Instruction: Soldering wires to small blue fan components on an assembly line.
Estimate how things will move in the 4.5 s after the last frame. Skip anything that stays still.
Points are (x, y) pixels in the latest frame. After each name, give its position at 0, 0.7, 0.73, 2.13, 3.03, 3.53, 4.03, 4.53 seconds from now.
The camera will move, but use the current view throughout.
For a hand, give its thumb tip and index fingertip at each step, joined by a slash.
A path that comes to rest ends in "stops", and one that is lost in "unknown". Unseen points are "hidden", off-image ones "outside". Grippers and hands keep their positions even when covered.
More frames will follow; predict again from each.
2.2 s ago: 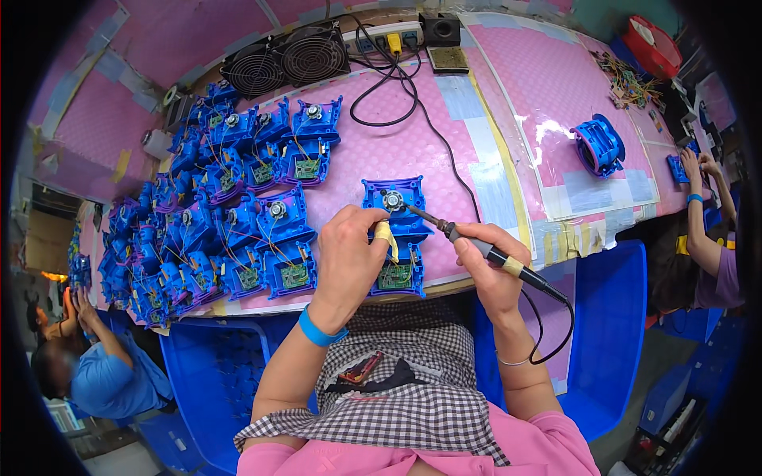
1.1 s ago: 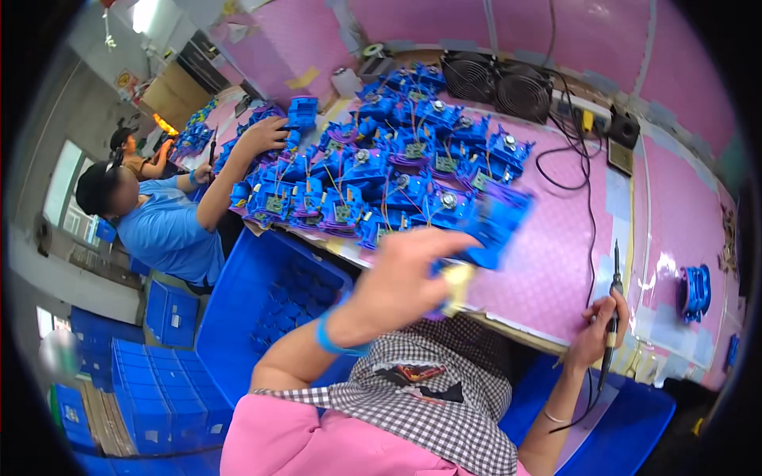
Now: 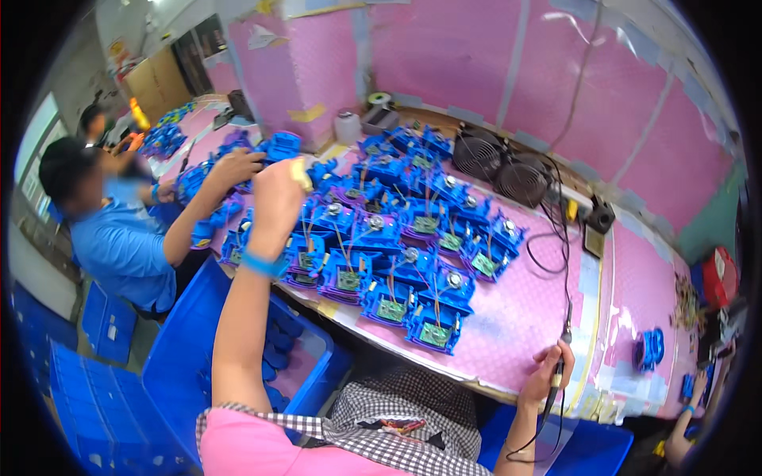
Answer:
soldering iron: (560, 367) (551, 384) (559, 380) (569, 343) (568, 350) (557, 344) stops
blue plastic assembly with circuit board: hidden hidden hidden hidden (342, 167) (240, 140) hidden hidden
blue plastic assembly with circuit board: hidden hidden hidden hidden hidden (371, 176) (371, 176) (374, 141)
left hand: (295, 174)/(297, 170) (523, 306)/(531, 282) (503, 265)/(506, 238) (310, 153)/(308, 151) (314, 197)/(320, 181) (239, 154)/(239, 154) (351, 161)/(346, 154) (356, 156)/(361, 148)
right hand: (557, 348)/(559, 340) (527, 364)/(535, 377) (543, 353)/(550, 366) (559, 323)/(562, 332) (560, 330)/(562, 338) (547, 328)/(548, 338) stops

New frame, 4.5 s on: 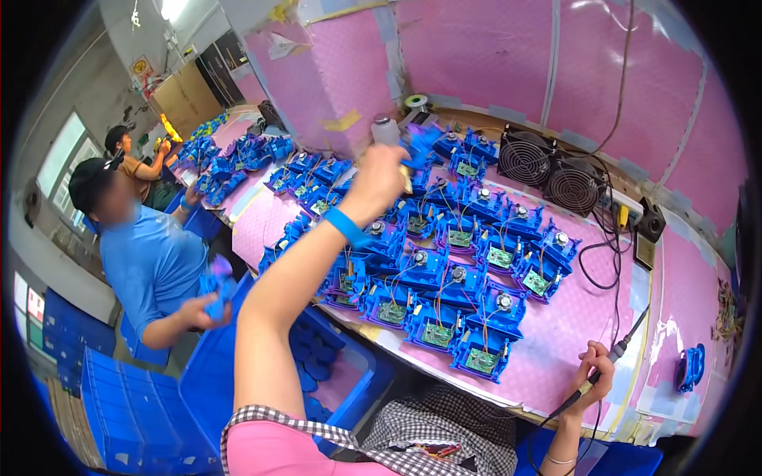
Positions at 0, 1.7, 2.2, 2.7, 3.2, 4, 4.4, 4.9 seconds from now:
blue plastic assembly with circuit board: hidden (343, 165) (315, 170) hidden hidden hidden hidden hidden
blue plastic assembly with circuit board: (492, 333) (492, 333) (492, 333) (492, 333) (491, 319) (389, 281) (330, 237) (360, 238)
left hand: (396, 167)/(401, 157) (331, 195)/(332, 187) (319, 176)/(322, 166) (487, 329)/(496, 304) (505, 360)/(494, 338) (370, 299)/(368, 286) (325, 256)/(318, 238) (360, 235)/(353, 226)

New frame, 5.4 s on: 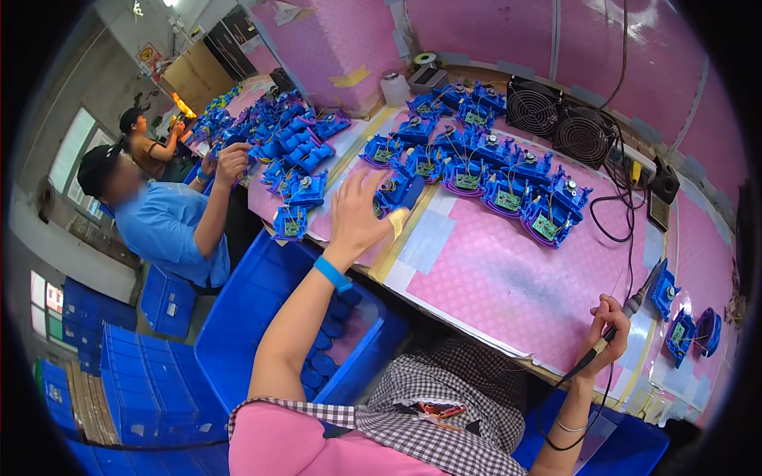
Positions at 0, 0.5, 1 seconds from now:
blue plastic assembly with circuit board: (396, 194) (378, 208) (412, 214)
left hand: (390, 211)/(380, 178) (373, 227)/(371, 201) (392, 203)/(385, 192)

